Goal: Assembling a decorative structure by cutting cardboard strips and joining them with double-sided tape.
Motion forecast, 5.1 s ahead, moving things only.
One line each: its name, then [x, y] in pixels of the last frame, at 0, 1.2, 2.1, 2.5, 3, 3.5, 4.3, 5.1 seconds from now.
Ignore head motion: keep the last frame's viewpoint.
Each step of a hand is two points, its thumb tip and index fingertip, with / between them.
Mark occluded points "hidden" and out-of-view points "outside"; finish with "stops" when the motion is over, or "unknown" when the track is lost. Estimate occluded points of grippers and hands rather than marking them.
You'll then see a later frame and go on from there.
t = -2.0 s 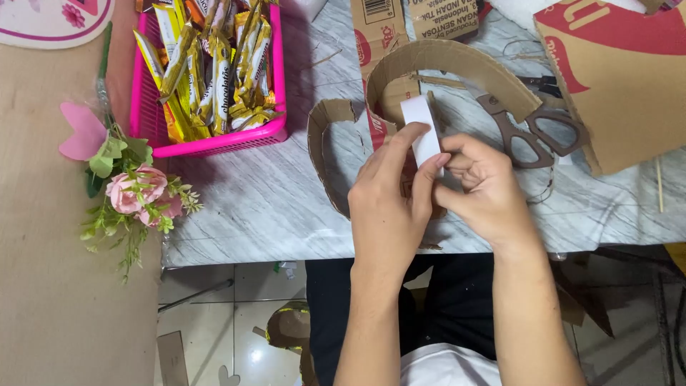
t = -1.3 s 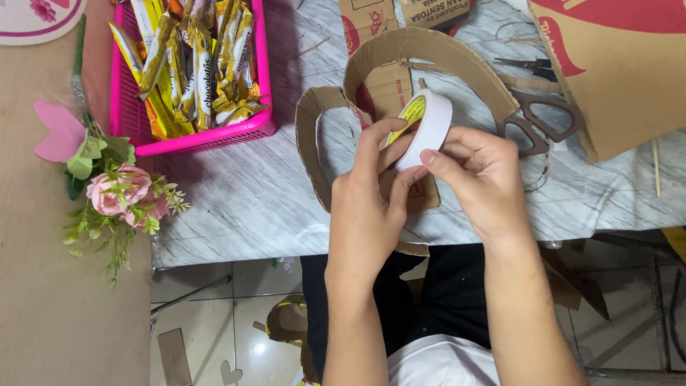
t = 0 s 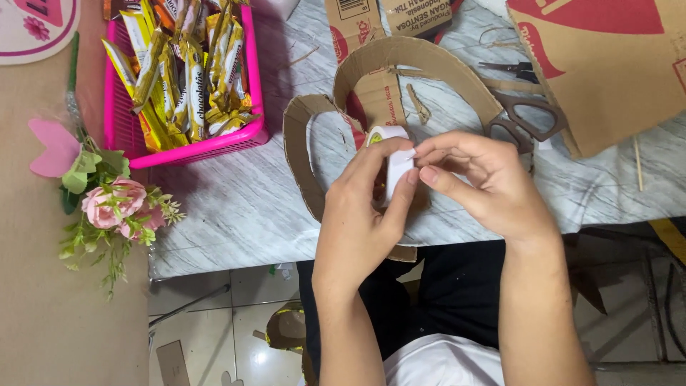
white double-sided tape roll: [390, 161] [390, 157] [390, 172] [385, 183] [377, 185] [380, 187] [356, 193] [362, 198]
black and blue scissors: [514, 70] [514, 70] [500, 53] [493, 45] [483, 39] [390, 116] [393, 157] [397, 135]
large cardboard sheet with red logo: [606, 64] [606, 64] [659, 55] [649, 60] [497, 106] stops
left hand: [412, 170]/[414, 150] [407, 151]/[406, 143] [382, 139]/[388, 141] [376, 141]/[388, 152] [369, 146]/[378, 146] [394, 163]/[378, 155] [337, 156]/[338, 144] [361, 162]/[362, 158]
right hand: [423, 176]/[417, 153] [503, 106]/[502, 108] [507, 71]/[516, 58] [495, 49]/[498, 26] [519, 28]/[510, 17] [444, 92]/[427, 91] [444, 161]/[404, 140] [438, 144]/[418, 113]

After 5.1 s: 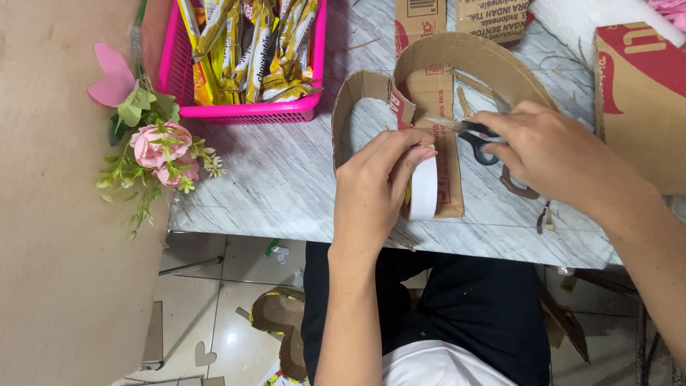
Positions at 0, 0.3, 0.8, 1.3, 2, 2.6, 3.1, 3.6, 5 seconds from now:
white double-sided tape roll: [421, 184] [426, 183] [425, 178] [405, 185] [422, 185] [419, 189] [417, 191] [417, 192] [430, 187]
black and blue scissors: [468, 131] [467, 139] [452, 139] [481, 144] [473, 155] [461, 151] [466, 151] [470, 151] [478, 151]
left hand: [430, 149]/[429, 146] [429, 153]/[427, 145] [440, 178]/[423, 134] [394, 150]/[409, 154] [430, 163]/[432, 146] [428, 168]/[436, 154] [430, 172]/[438, 143] [429, 174]/[441, 135] [419, 137]/[410, 141]
right hand: [487, 153]/[472, 120] [453, 178]/[455, 140] [434, 170]/[432, 147] [476, 181]/[472, 146] [510, 183]/[478, 146] [494, 179]/[463, 141] [502, 171]/[476, 140] [506, 174]/[473, 140] [510, 186]/[482, 141]

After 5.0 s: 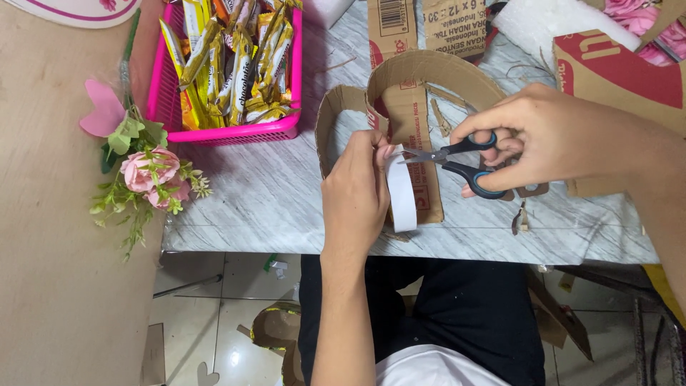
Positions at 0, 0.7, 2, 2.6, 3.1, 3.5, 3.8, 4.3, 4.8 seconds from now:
white double-sided tape roll: [400, 194] [401, 198] hidden [384, 171] [372, 168] stops
black and blue scissors: [444, 158] [432, 157] [448, 115] [448, 168] stops
curved cardboard strip with red print: [433, 68] [433, 68] [433, 68] [420, 67] [437, 55] [481, 67] [497, 70] [484, 71] [461, 70]
small white tape piece: hidden hidden [428, 157] [382, 145] [353, 138] [455, 121] [492, 127] [468, 131] [441, 128]
left hand: [387, 148]/[381, 152] [390, 149]/[392, 148] [418, 157]/[414, 164] [355, 148]/[363, 149] [339, 143]/[342, 149] [429, 127]/[436, 126] [469, 134]/[466, 135] [454, 139]/[441, 129] [441, 133]/[424, 131]
right hand: [479, 188]/[452, 148] [469, 172]/[437, 153] [462, 148]/[454, 106] [382, 108]/[396, 106] [411, 83]/[407, 83] [492, 80]/[468, 101] [504, 95]/[491, 122] [482, 97]/[464, 93] [446, 132]/[452, 92]

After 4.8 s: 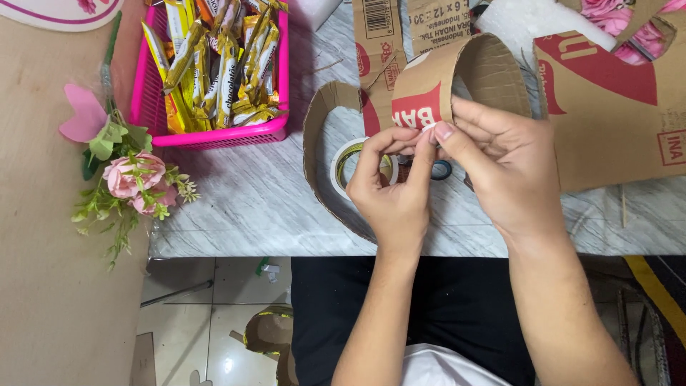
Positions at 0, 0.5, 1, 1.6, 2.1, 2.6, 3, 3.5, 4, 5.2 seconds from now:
white double-sided tape roll: [360, 168] [360, 168] [368, 171] [359, 161] [349, 159] [353, 163] [357, 164] [357, 165] [351, 168] [346, 167]
black and blue scissors: [435, 168] [435, 168] [435, 168] [411, 156] [423, 156] [428, 164] [410, 121] [394, 111] [409, 104] [393, 146]
curved cardboard strip with red print: [448, 71] [435, 77] [475, 38] [451, 62] stops
small white tape piece: [431, 129] [432, 131] [413, 120] [396, 128] stops
left hand: [430, 133]/[414, 132] [427, 136]/[420, 122] [346, 144]/[342, 111] [334, 142]/[347, 130] [361, 161]/[354, 130] [372, 167]/[360, 133] [376, 169]/[368, 135] [370, 181]/[355, 127] [363, 184]/[363, 144] [360, 177]/[362, 134]
right hand: [436, 132]/[440, 93] [441, 125]/[443, 92] [422, 121]/[420, 101] [424, 173]/[417, 151] [445, 171]/[429, 136] [448, 187]/[433, 149] [378, 158]/[393, 103] [368, 141]/[374, 109] [382, 143]/[381, 101] [418, 166]/[422, 172]

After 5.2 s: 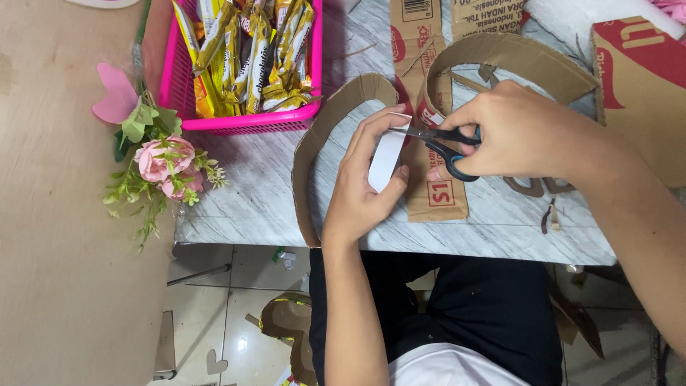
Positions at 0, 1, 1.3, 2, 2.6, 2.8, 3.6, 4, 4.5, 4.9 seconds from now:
white double-sided tape roll: [386, 159] [395, 160] [395, 160] [383, 163] [381, 166] [382, 167] [390, 168] [384, 165] [398, 173] [480, 160]
black and blue scissors: [433, 138] [453, 139] [469, 145] [454, 150] [442, 149] [435, 148] [439, 150] [465, 147] [464, 165] [498, 170]
small white tape piece: hidden [405, 113] [402, 109] [397, 110] [400, 116] [401, 115] [411, 118] [398, 115] [390, 130] [409, 111]
left hand: [399, 170]/[406, 124] [405, 169]/[413, 119] [406, 168]/[408, 114] [404, 168]/[405, 115] [404, 169]/[408, 122] [404, 170]/[408, 121] [411, 174]/[417, 125] [406, 165]/[404, 123] [401, 156]/[396, 144] [432, 133]/[414, 120]
right hand: [460, 160]/[463, 167] [471, 152]/[450, 158] [459, 188]/[464, 148] [452, 182]/[468, 163] [477, 164]/[475, 169] [482, 168]/[462, 165] [472, 155]/[472, 176] [492, 180]/[473, 159] [452, 199]/[458, 133] [498, 137]/[488, 114]

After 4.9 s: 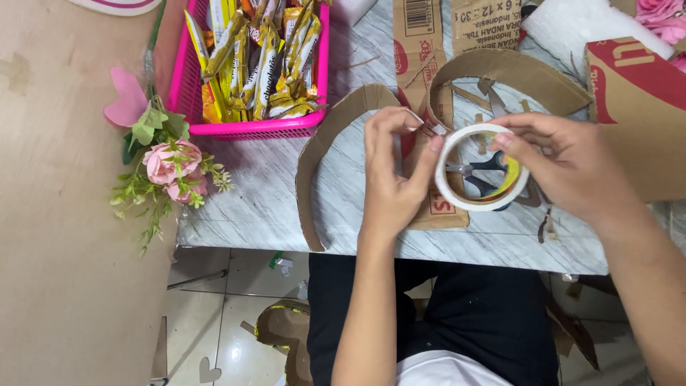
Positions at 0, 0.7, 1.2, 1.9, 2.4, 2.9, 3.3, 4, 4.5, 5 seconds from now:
white double-sided tape roll: [481, 167] [530, 157] [540, 154] stops
curved plain brown cardboard strip: [312, 150] [311, 151] [342, 117] [356, 103] [360, 103] [342, 113] [342, 119] [352, 106] [338, 113] [331, 118]
small white tape piece: [414, 119] [378, 131] [359, 144] [362, 146] [378, 150] [379, 153] [372, 147] [360, 136] [382, 157] [402, 161]
left hand: [435, 140]/[419, 128] [394, 113]/[381, 116] [381, 132]/[357, 151] [368, 143]/[363, 143] [392, 145]/[381, 146] [402, 154]/[381, 147] [430, 151]/[410, 129] [378, 137]/[358, 136] [398, 153]/[386, 157] [409, 157]/[404, 159]
right hand: [499, 146]/[488, 124] [535, 130]/[544, 109] [419, 126]/[403, 122] [399, 134]/[390, 133] [402, 139]/[390, 139] [413, 141]/[399, 145] [459, 142]/[470, 110] [408, 136]/[393, 137] [408, 135]/[396, 141] [407, 137]/[398, 148]

